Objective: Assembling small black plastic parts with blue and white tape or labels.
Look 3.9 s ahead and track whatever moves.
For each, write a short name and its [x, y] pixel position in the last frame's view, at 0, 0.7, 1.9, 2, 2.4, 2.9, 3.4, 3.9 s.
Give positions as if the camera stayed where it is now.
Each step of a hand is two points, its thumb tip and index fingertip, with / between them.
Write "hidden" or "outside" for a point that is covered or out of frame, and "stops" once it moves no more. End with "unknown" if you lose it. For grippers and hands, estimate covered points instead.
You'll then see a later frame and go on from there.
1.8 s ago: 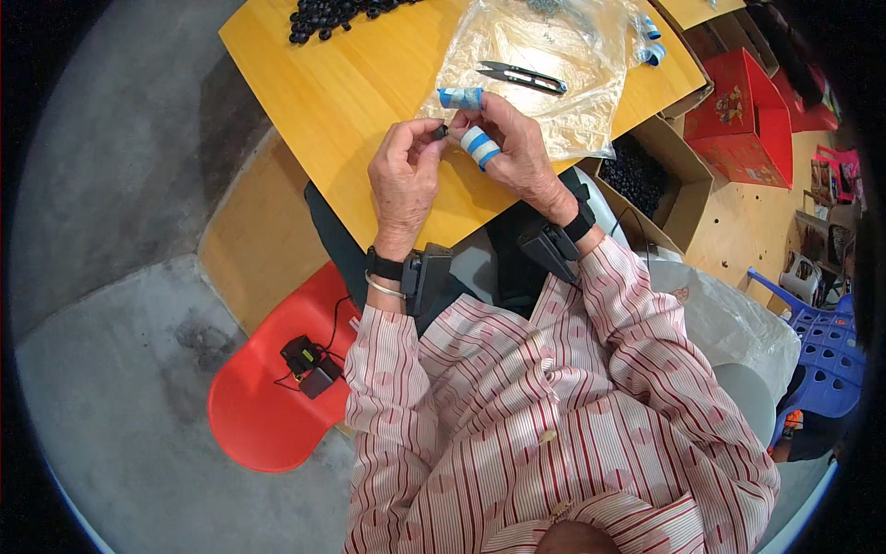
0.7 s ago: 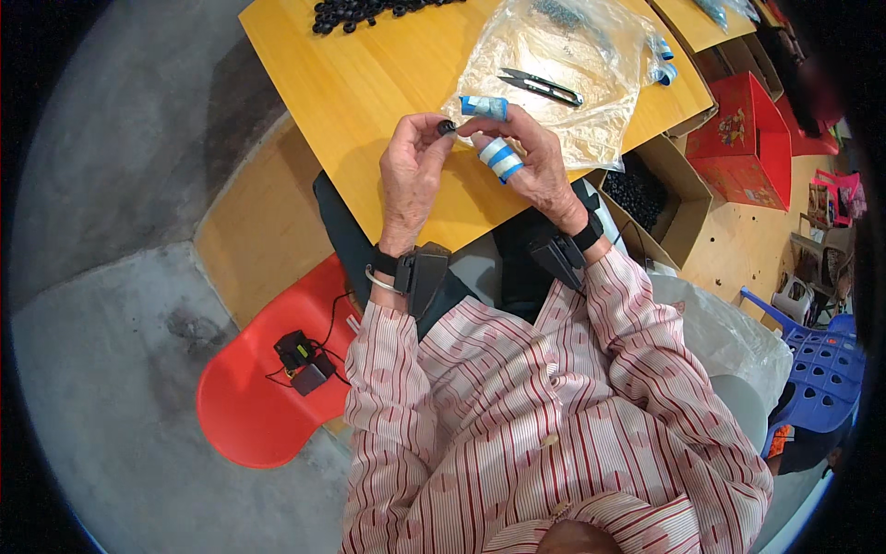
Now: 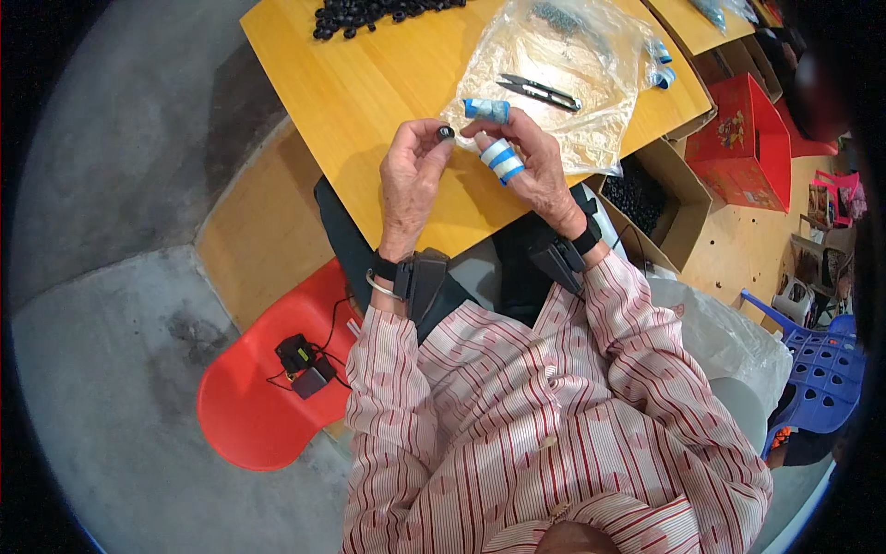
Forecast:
black plastic barrel housing: [444, 133] [448, 136] [455, 142] [448, 139] [428, 134] stops
left hand: [450, 145]/[444, 130] [453, 145]/[446, 130] [464, 148]/[455, 136] [456, 146]/[448, 135] [436, 138]/[426, 128] stops
right hand: [480, 142]/[474, 113] [489, 164]/[479, 143] [411, 42]/[391, 26] [423, 60]/[410, 42] [455, 126]/[445, 105] [449, 140]/[438, 116] stops

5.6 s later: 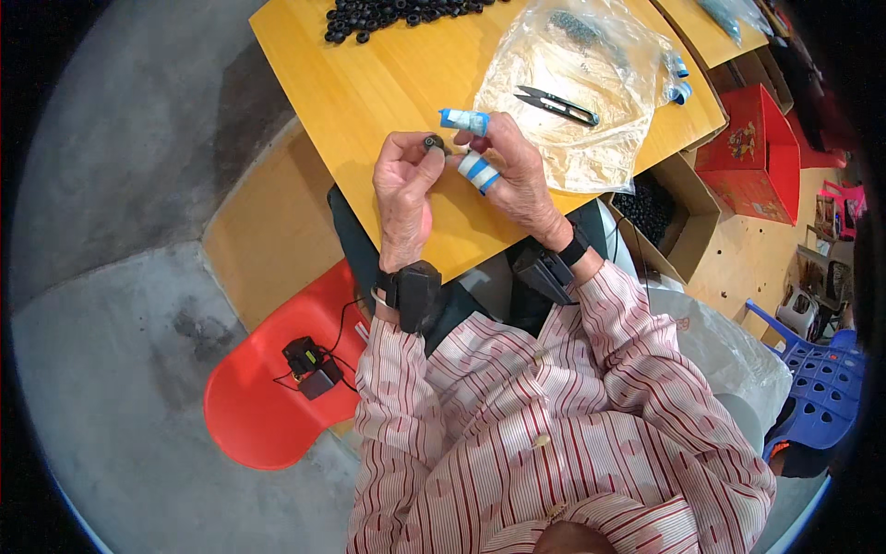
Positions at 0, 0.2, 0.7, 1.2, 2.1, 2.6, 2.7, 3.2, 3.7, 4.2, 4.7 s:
black plastic barrel housing: [432, 143] [430, 141] [435, 141] [444, 142] [482, 171] [490, 176] [490, 176] [491, 179] [481, 185] [487, 187] [493, 185]
small black plastic plunger: hidden [447, 152] [455, 146] [462, 141] [500, 165] [502, 170] [501, 171] [501, 175] [496, 178] [499, 182] [503, 188]
left hand: [437, 149]/[429, 136] [435, 149]/[425, 137] [440, 145]/[433, 138] [449, 149]/[437, 137] [486, 179]/[476, 167] [492, 183]/[482, 171] [493, 183]/[483, 172] [491, 184]/[486, 170] [492, 187]/[488, 177] [494, 190]/[494, 178] [491, 193]/[483, 171]
right hand: [460, 162]/[454, 133] [461, 161]/[457, 130] [454, 160]/[457, 129] [476, 146]/[471, 111] [510, 169]/[507, 132] [512, 177]/[511, 151] [512, 177]/[510, 152] [510, 177]/[505, 160] [516, 185]/[513, 165] [513, 186]/[512, 154] [512, 191]/[511, 160]

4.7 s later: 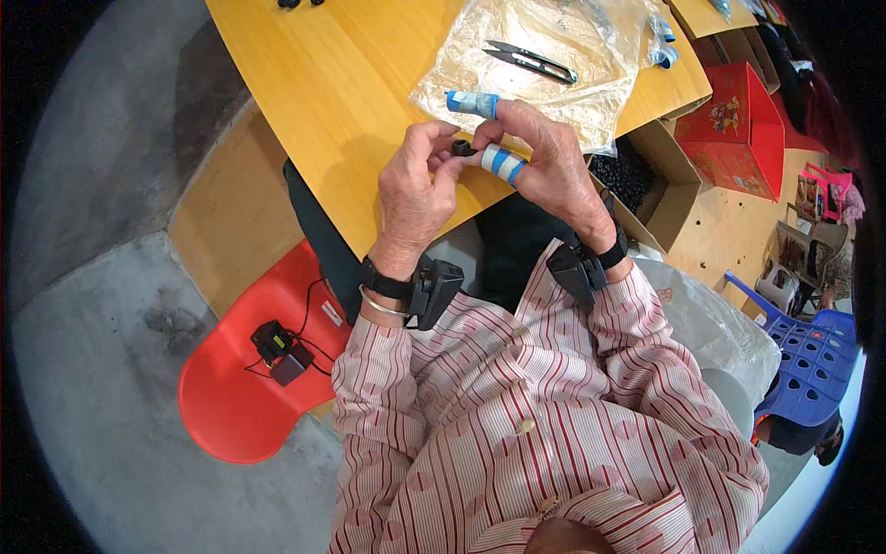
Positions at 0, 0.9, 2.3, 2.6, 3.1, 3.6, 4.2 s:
black plastic barrel housing: [461, 148] [458, 156] hidden hidden [480, 233] [477, 234] [471, 249]
left hand: [459, 157]/[450, 133] [459, 159]/[460, 145] [472, 218]/[485, 204] [473, 231]/[487, 215] [444, 245]/[452, 215] [449, 237]/[441, 206] [501, 295]/[466, 215]
right hand: [482, 154]/[481, 120] [495, 158]/[459, 137] [480, 251]/[472, 197] [477, 271]/[475, 214] [474, 286]/[477, 225] [469, 274]/[475, 226] [465, 286]/[466, 237]

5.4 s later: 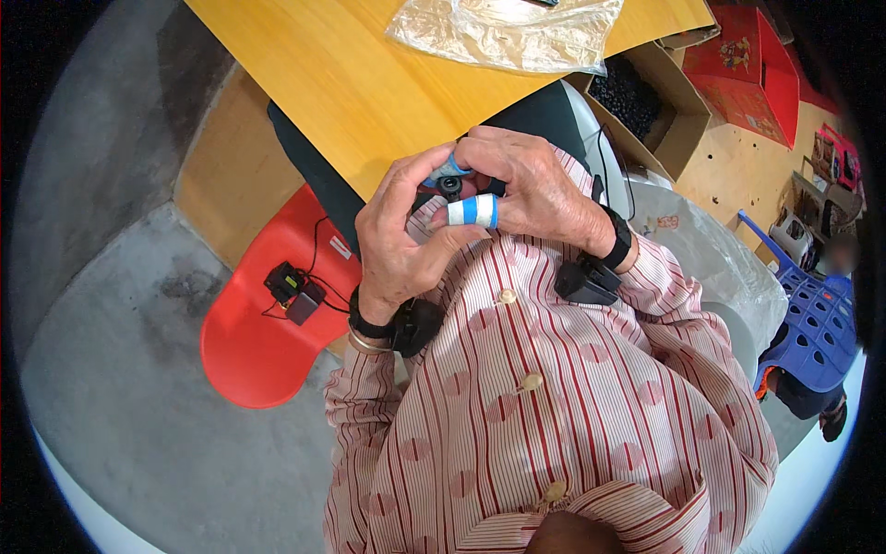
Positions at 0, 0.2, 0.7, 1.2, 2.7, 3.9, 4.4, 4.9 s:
left hand: [485, 227]/[444, 153] [485, 227]/[442, 153] [486, 231]/[446, 161] [492, 235]/[452, 164] [393, 108]/[389, 84] outside [404, 56]/[412, 53] [408, 74]/[420, 59]
right hand: [445, 221]/[451, 174] [445, 218]/[453, 175] [446, 225]/[455, 184] [453, 232]/[465, 189] [684, 110]/[688, 98] [632, 40]/[630, 23] outside outside

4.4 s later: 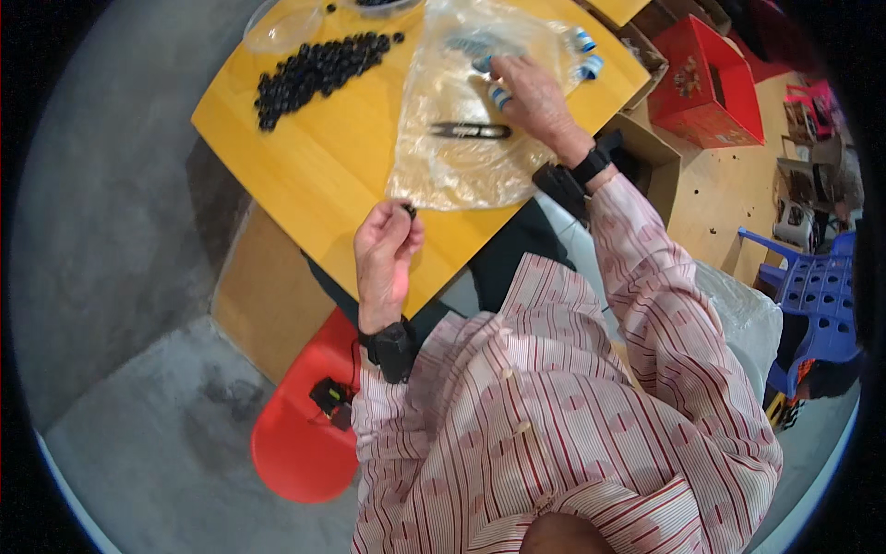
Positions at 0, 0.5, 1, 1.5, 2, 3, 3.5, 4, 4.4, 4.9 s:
black plastic barrel housing: [408, 212] [418, 228] [435, 230] [441, 237] [430, 237] [431, 221] [433, 225] [429, 225] [424, 224] [417, 222]
small black plastic plunger: hidden hidden hidden hidden hidden hidden hidden [377, 92] [387, 121] [404, 171]
tiny metal spring: hidden hidden [449, 236] [445, 239] [429, 238] hidden hidden hidden hidden hidden
left hand: [401, 210]/[406, 203] [405, 233]/[412, 216] [422, 235]/[425, 217] [437, 242]/[437, 225] [417, 241]/[429, 228] [434, 231]/[427, 218] stops
right hand: [506, 93]/[495, 73] [505, 88]/[492, 70] [469, 237]/[458, 201] [466, 237]/[457, 206] [464, 235]/[440, 213] [407, 76]/[381, 63] [391, 70]/[361, 59] [396, 82]/[375, 75] [391, 82]/[368, 73] [393, 147]/[373, 132]

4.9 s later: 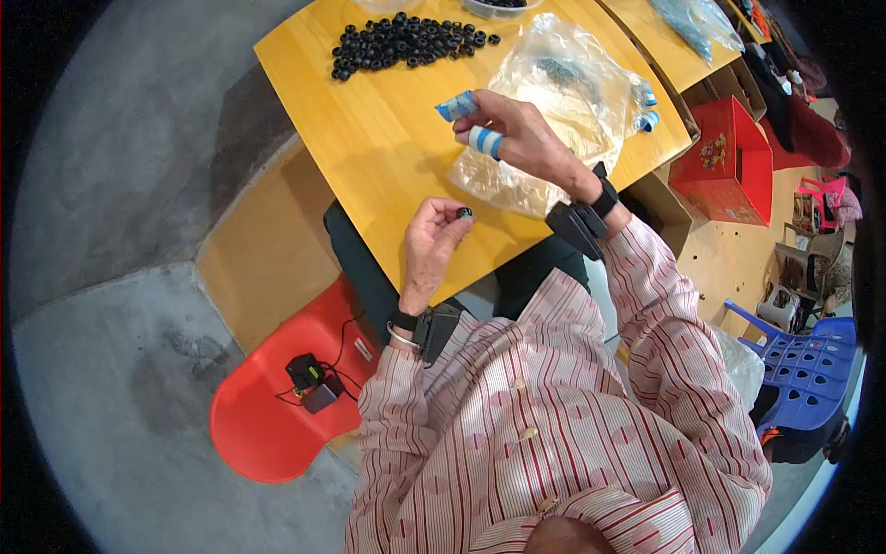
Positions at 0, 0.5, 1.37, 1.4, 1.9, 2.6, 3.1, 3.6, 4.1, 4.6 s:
black plastic barrel housing: [464, 213] [477, 241] [494, 246] [494, 246] [499, 252] [498, 265] [496, 269] [508, 270] [515, 280] hidden
small black plastic plunger: [478, 159] [495, 229] [512, 245] [512, 246] [514, 250] [510, 261] [507, 265] [517, 269] [523, 278] hidden
left hand: [469, 222]/[462, 209] [481, 251]/[472, 232] [494, 252]/[487, 237] [494, 251]/[487, 237] [495, 255]/[490, 245] [496, 270]/[500, 257] [499, 269]/[501, 263] [507, 273]/[509, 262] [512, 281]/[514, 270] [517, 285]/[517, 274]
right hand: [469, 134]/[455, 114] [505, 235]/[494, 193] [516, 256]/[510, 224] [516, 256]/[511, 223] [523, 256]/[519, 230] [517, 268]/[518, 231] [511, 275]/[508, 225] [527, 258]/[509, 239] [531, 293]/[509, 264] [527, 301]/[508, 282]

